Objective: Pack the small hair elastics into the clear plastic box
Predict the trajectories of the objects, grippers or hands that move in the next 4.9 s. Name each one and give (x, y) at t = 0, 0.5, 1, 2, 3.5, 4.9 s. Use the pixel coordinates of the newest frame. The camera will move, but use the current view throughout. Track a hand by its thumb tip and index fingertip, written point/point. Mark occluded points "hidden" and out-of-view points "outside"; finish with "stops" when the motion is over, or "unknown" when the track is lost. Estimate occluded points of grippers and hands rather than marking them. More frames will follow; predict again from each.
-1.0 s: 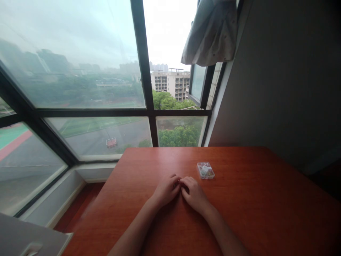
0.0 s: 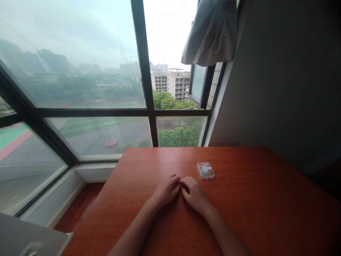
clear plastic box base: (206, 171) (206, 171) (206, 171) (203, 170) (181, 183) (145, 175)
clear plastic box lid: (206, 169) (206, 169) (206, 169) (203, 168) (183, 182) (188, 178)
bunch of small colored hair elastics: (206, 171) (206, 171) (206, 171) (202, 170) (182, 185) (149, 178)
left hand: (178, 186)/(181, 186) (179, 186)/(181, 186) (179, 185)/(181, 186) (180, 185)/(183, 187) (180, 194)/(182, 173) (144, 179)/(150, 165)
right hand: (184, 188)/(179, 186) (184, 188)/(179, 186) (184, 188)/(178, 185) (197, 175)/(200, 166) (180, 185)/(180, 173) (184, 182)/(185, 171)

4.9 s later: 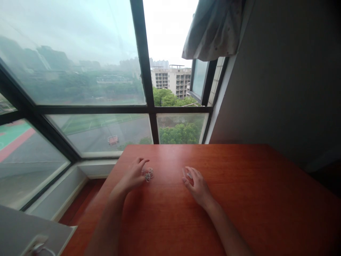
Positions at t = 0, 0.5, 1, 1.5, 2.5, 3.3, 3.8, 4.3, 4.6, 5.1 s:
clear plastic box base: (145, 171) (142, 164) (161, 164) (157, 162) stops
clear plastic box lid: (189, 175) (188, 175) (192, 174) (194, 182) (173, 167) (169, 163) stops
left hand: (144, 175)/(151, 162) (143, 172)/(148, 156) (163, 170)/(159, 155) (150, 167)/(149, 163) (158, 170)/(161, 170) (175, 178)/(172, 168) (175, 177)/(175, 175) (184, 188)/(188, 185) stops
right hand: (184, 179)/(185, 168) (184, 178)/(185, 168) (194, 170)/(189, 168) (200, 166)/(196, 176) (185, 180)/(180, 176) (186, 181)/(181, 176) (186, 181)/(180, 176) (187, 181)/(182, 183) stops

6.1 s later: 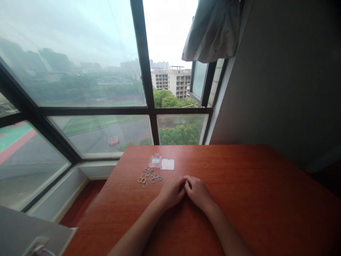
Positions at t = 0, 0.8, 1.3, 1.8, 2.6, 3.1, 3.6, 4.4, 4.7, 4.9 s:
clear plastic box base: (156, 161) (156, 161) (156, 161) (156, 161) (156, 161) (156, 161) (156, 161) (176, 167) stops
clear plastic box lid: (168, 164) (168, 164) (168, 164) (168, 164) (168, 164) (168, 164) (168, 164) (189, 166) (191, 170) (188, 169)
left hand: (184, 188)/(188, 186) (184, 188)/(188, 186) (184, 188)/(188, 186) (184, 188)/(188, 186) (184, 188)/(189, 186) (184, 188)/(188, 186) (159, 168)/(161, 165) (180, 181)/(184, 175) stops
right hand: (187, 182)/(182, 183) (187, 182)/(183, 183) (187, 183)/(183, 183) (187, 183)/(182, 183) (187, 183)/(183, 183) (187, 182)/(182, 182) (186, 183)/(182, 183) (188, 177)/(187, 171) (196, 174)/(196, 175) (195, 174)/(193, 171)

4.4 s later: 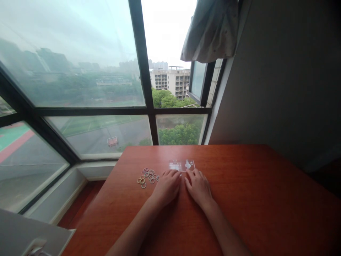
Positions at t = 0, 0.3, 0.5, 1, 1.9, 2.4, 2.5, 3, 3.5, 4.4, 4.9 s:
clear plastic box base: (175, 167) (176, 167) (176, 169) (176, 169) (176, 169) (176, 169) (176, 169) (176, 169) (176, 169) (175, 171) (174, 175)
clear plastic box lid: (189, 166) (190, 170) (187, 169) (188, 169) (189, 168) (189, 168) (189, 168) (189, 168) (189, 168) (189, 170) (186, 174)
bunch of small colored hair elastics: (148, 177) (148, 177) (148, 177) (156, 181) (172, 190) (172, 189) (172, 189) (175, 191) (177, 193) stops
left hand: (179, 181)/(183, 176) (180, 180)/(184, 176) (181, 181)/(185, 176) (161, 173)/(162, 164) (171, 190)/(174, 189) (148, 186)/(148, 179) (148, 189)/(150, 181) (168, 191)/(171, 190) (172, 196)/(176, 193) (169, 182)/(173, 179) (168, 185)/(170, 184)
right hand: (188, 177)/(187, 171) (195, 174)/(195, 175) (194, 174)/(192, 171) (196, 176)/(193, 174) (195, 176)/(192, 170) (181, 190)/(178, 181) (179, 196)/(175, 184) (183, 194)/(179, 187) (185, 190)/(180, 188) (190, 181)/(186, 180) (189, 183)/(186, 186)

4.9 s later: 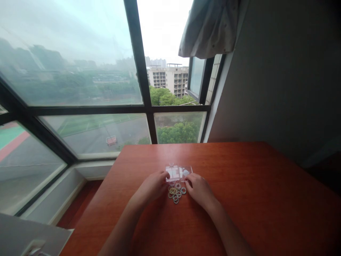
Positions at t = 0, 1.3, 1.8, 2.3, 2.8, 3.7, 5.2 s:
left hand: (167, 184)/(169, 182) (169, 188)/(170, 191) (167, 188)/(169, 191) (168, 193)/(168, 198) (168, 191)/(171, 194) (176, 187)/(177, 189) (168, 190)/(170, 194)
right hand: (188, 181)/(185, 184) (182, 186)/(181, 187) (183, 186)/(184, 188) (185, 186)/(185, 189) (188, 191)/(186, 193) (183, 187)/(182, 188) (183, 186)/(181, 187)

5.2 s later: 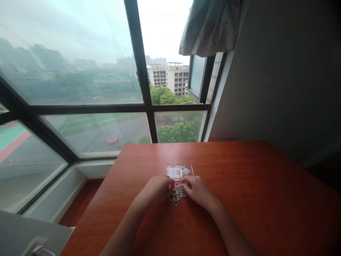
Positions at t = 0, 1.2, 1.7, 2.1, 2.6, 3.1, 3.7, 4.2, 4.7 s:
small pink hair elastic: hidden (179, 184) (178, 177) (175, 175) hidden hidden hidden hidden hidden
left hand: (168, 189)/(170, 193) (168, 169)/(169, 169) (176, 180)/(177, 180) (168, 168)/(168, 170) (169, 170)/(170, 171) (174, 176)/(174, 178) (170, 169)/(170, 170) (172, 171)/(172, 173) (169, 169)/(169, 170)
right hand: (184, 185)/(181, 186) (181, 184)/(181, 185) (180, 179)/(180, 181) (183, 184)/(182, 184) (183, 185)/(183, 186) (183, 180)/(182, 181) (182, 184)/(181, 185) (181, 180)/(181, 183) (177, 188)/(176, 189)

